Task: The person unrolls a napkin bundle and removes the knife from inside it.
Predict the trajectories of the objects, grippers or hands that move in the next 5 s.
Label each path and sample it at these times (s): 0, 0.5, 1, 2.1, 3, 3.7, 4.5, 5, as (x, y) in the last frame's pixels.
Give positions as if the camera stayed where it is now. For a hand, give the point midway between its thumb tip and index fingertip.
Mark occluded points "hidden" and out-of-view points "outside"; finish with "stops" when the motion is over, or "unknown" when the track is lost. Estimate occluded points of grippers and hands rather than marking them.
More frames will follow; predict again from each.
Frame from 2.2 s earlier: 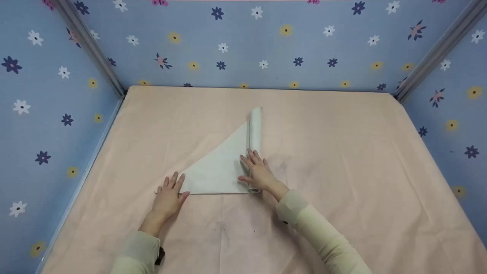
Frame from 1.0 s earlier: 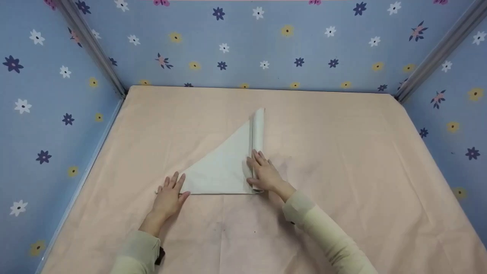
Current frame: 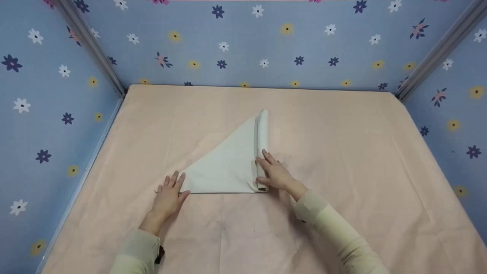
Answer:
right hand: (251, 165) (254, 165) (255, 165) (247, 165) (254, 165) (261, 165) (267, 165) (270, 165)

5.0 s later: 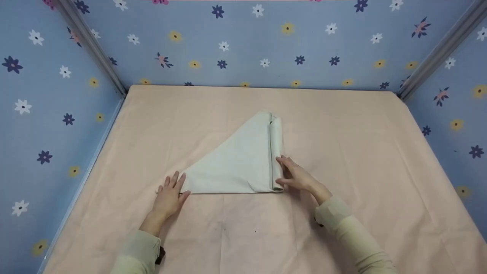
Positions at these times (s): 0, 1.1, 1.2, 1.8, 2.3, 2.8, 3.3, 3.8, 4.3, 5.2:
dark table knife: hidden hidden hidden hidden hidden (278, 150) (279, 150) (280, 150) (283, 150) (288, 151)
right hand: (271, 165) (266, 162) (264, 163) (258, 165) unknown

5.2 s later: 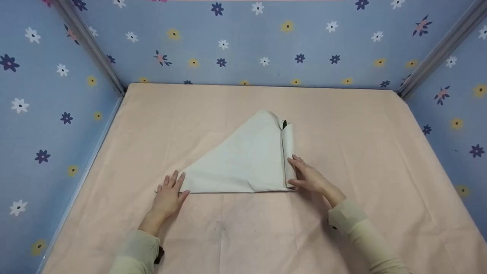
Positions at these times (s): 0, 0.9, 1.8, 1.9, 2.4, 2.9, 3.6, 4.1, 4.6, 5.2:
dark table knife: (288, 151) (290, 152) (290, 152) (290, 152) (290, 152) (291, 152) (294, 153) (297, 153) (300, 153) (301, 153)

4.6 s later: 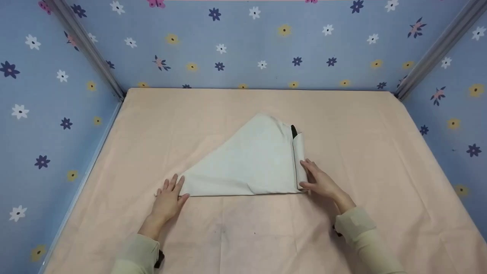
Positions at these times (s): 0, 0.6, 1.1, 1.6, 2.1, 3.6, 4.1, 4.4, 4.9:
dark table knife: (298, 155) (300, 155) (300, 155) (300, 155) (300, 155) (302, 155) (305, 155) stops
right hand: (294, 169) (296, 168) (291, 165) (286, 163) (288, 164) (298, 165) (302, 165) (304, 165) (309, 166)

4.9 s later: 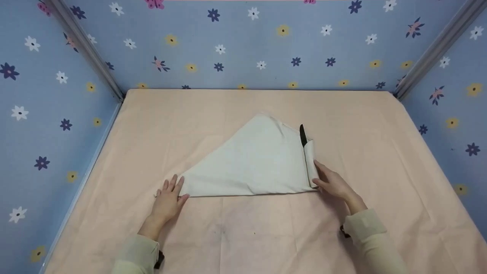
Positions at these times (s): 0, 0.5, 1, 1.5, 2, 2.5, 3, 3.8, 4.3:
dark table knife: (308, 155) (310, 155) (310, 155) (310, 155) (310, 155) (310, 155) (312, 155) (316, 154) (319, 154)

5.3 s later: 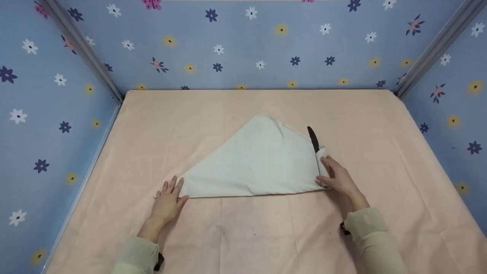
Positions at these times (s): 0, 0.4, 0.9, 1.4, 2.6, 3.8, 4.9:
right hand: (314, 164) (311, 164) (313, 166) (318, 165) (329, 165) (324, 161) (326, 162)

